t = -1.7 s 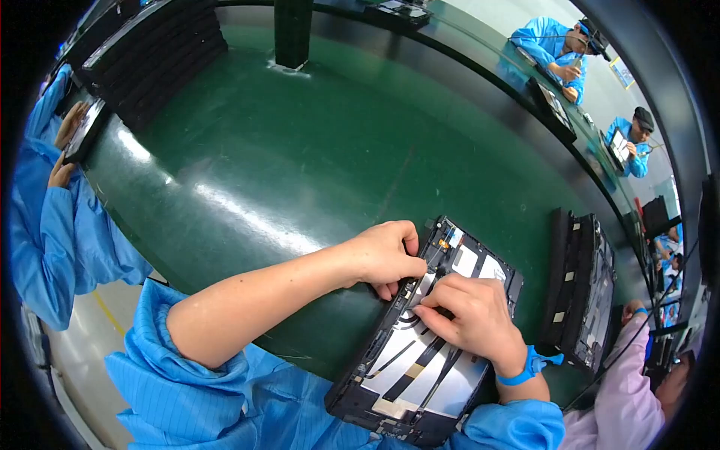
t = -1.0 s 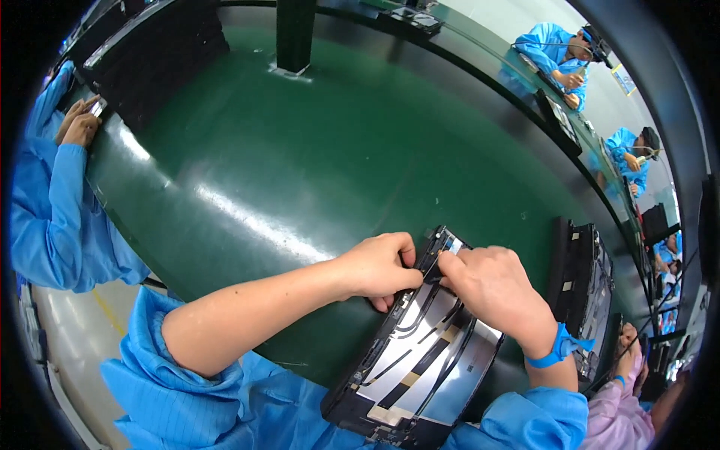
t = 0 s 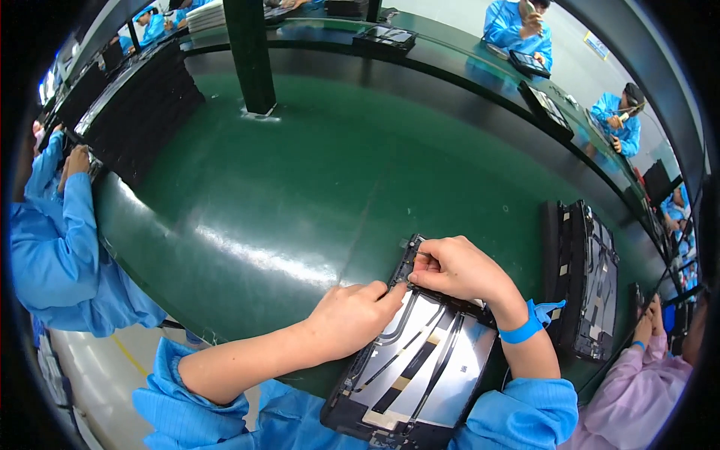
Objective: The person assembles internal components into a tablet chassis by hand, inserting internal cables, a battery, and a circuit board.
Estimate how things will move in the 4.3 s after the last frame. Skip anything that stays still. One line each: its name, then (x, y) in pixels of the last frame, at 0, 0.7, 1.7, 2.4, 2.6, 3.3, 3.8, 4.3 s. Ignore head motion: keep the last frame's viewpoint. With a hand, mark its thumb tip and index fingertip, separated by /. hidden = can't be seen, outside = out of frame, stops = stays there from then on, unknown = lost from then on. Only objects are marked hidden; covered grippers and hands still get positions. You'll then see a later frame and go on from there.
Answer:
open tablet chassis: (416, 351) (429, 353) (206, 174) stops
open tablet chassis: (593, 281) (593, 281) (593, 281) (584, 281) (584, 283) (410, 316) (415, 317) (418, 331)
left hand: (389, 307)/(399, 288) (394, 322)/(400, 280) (184, 268)/(150, 235) (575, 327)/(550, 297) (570, 329)/(552, 282) (324, 400)/(314, 336) (332, 417)/(322, 369) (336, 436)/(332, 392)
right hand: (413, 278)/(424, 269) (440, 261)/(452, 241) (269, 222)/(290, 227) (610, 306)/(603, 315) (606, 309)/(601, 313) (453, 388)/(463, 355) (465, 257)/(477, 244) (510, 246)/(513, 230)

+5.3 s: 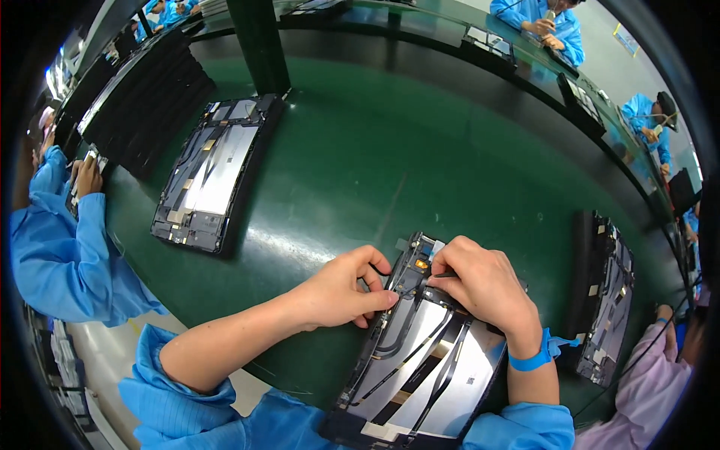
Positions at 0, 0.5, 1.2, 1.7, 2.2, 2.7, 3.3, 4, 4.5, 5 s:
open tablet chassis: (425, 349) (426, 346) (431, 345) (432, 348) (431, 347) (445, 341) (450, 342) (427, 357) (418, 360) (434, 362)
thin black pry stick: hidden (444, 275) (445, 276) (454, 276) (442, 304) (437, 312) (433, 312) (496, 299) (491, 290) (484, 305)
left hand: (397, 299)/(386, 275) (393, 302)/(386, 276) (391, 302)/(383, 277) (390, 302)/(384, 276) (396, 297)/(384, 263) (397, 288)/(444, 222) (399, 289)/(447, 228) (438, 330)/(425, 300) (446, 336)/(415, 303) (466, 351)/(477, 291)
right hand: (431, 283)/(443, 272) (431, 284)/(441, 272) (433, 284)/(444, 272) (439, 286)/(451, 283) (435, 312)/(450, 313) (433, 319)/(444, 319) (432, 318)/(445, 317) (490, 300)/(503, 304) (487, 292)/(498, 297) (481, 314)/(495, 316)

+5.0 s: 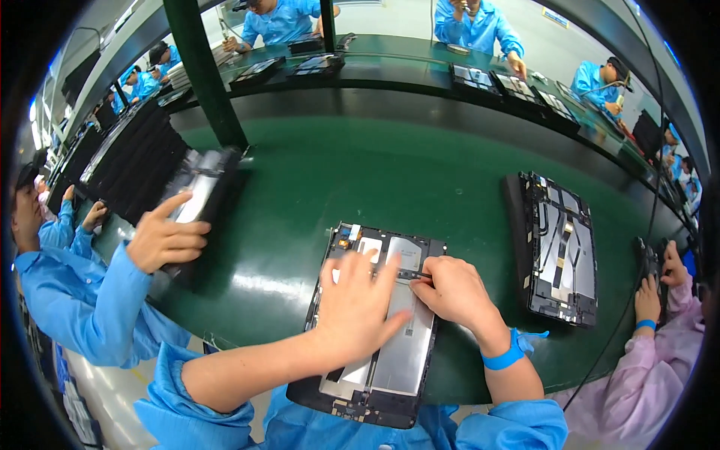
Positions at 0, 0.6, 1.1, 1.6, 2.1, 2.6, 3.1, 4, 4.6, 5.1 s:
thin black pry stick: (417, 274) (448, 282) (446, 279) (450, 277) (442, 263) (445, 268) (442, 265) (482, 272) (450, 257) (444, 274)
left hand: (405, 313)/(391, 254) (416, 344)/(410, 294) (412, 346)/(412, 296) (412, 337)/(412, 289) (411, 281)/(410, 274) (417, 278)/(413, 269) (409, 316)/(421, 282) (406, 327)/(419, 280) stops
right hand: (416, 282)/(433, 283) (432, 295)/(449, 295) (435, 292)/(447, 297) (435, 291)/(450, 291) (432, 284)/(436, 277) (434, 289)/(438, 279) (432, 289)/(443, 281) (453, 283)/(458, 287) (436, 256)/(444, 258) (434, 250)/(451, 241)

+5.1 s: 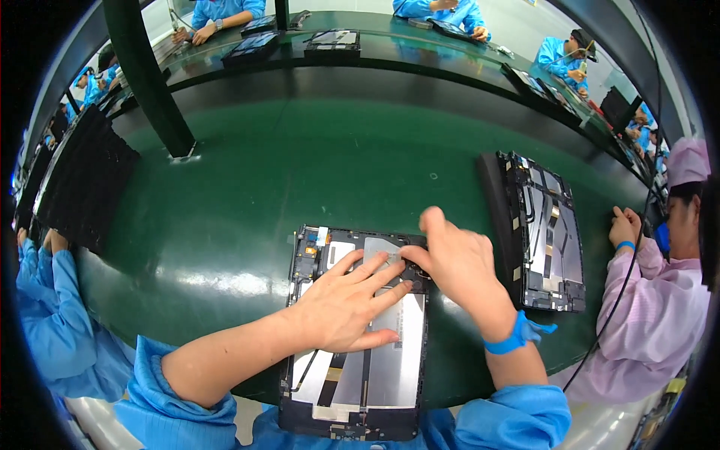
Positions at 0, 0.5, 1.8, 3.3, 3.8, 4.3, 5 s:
open tablet chassis: (356, 332) (358, 328) (357, 330) (358, 331) (357, 332) (350, 342) (341, 347)
thin black pry stick: (429, 271) (423, 291) (426, 286) (417, 291) hidden hidden (314, 341)
right hand: (416, 245)/(433, 234) (425, 300)/(436, 299) (427, 288)/(439, 286) (422, 294)/(435, 292) (422, 286)/(426, 279) (321, 331)/(312, 322) (317, 347)/(306, 339)

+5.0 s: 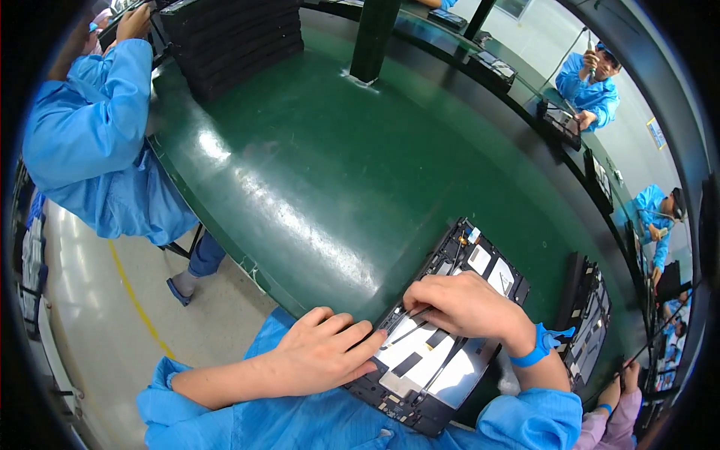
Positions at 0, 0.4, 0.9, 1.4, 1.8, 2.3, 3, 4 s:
open tablet chassis: (439, 330) (441, 328) (442, 327) (441, 326) (444, 324) (445, 320) stops
thin black pry stick: (417, 313) (411, 325) (423, 284) (424, 275) (418, 276) (436, 278) (429, 289) (457, 243)
left hand: (368, 368)/(383, 336) (364, 367)/(380, 335) (363, 370)/(373, 336) (370, 369)/(382, 331) (390, 364)/(400, 311) (389, 359)/(400, 308) (388, 359)/(401, 308) (426, 273)/(418, 256)
right hand: (416, 318)/(412, 307) (407, 332)/(405, 324) (413, 303)/(423, 297) (417, 299)/(430, 294) (420, 300)/(425, 295) (421, 297)/(430, 291) (417, 301)/(431, 294) (452, 260)/(452, 260)

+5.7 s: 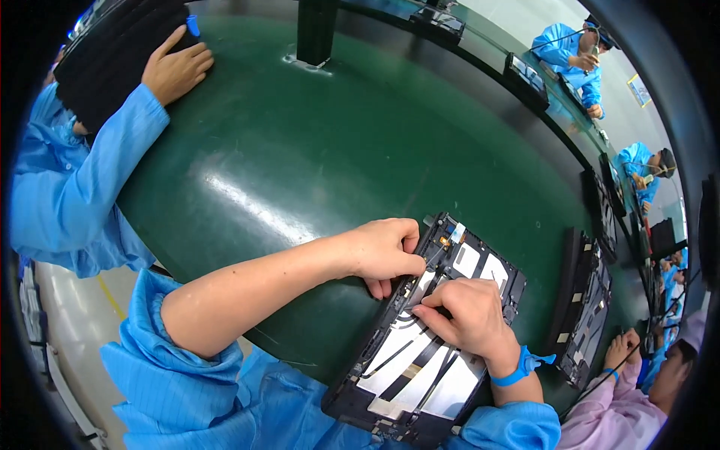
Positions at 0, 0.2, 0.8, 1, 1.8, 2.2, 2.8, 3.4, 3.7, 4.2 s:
open tablet chassis: (432, 334) (431, 334) (423, 333) (416, 332) (427, 340) (428, 340) (433, 336) (449, 337) (400, 293) (248, 129)
thin black pry stick: (433, 309) (432, 309) hidden hidden (444, 247) (450, 238) (451, 238) hidden hidden hidden
right hand: (419, 311)/(436, 308) (418, 310)/(435, 309) (423, 304)/(436, 295) (431, 280)/(443, 269) (435, 268)/(441, 260) (434, 260)/(448, 257) (438, 263)/(442, 256) (502, 270)/(506, 266) (421, 350)/(434, 345) (365, 191)/(380, 191)

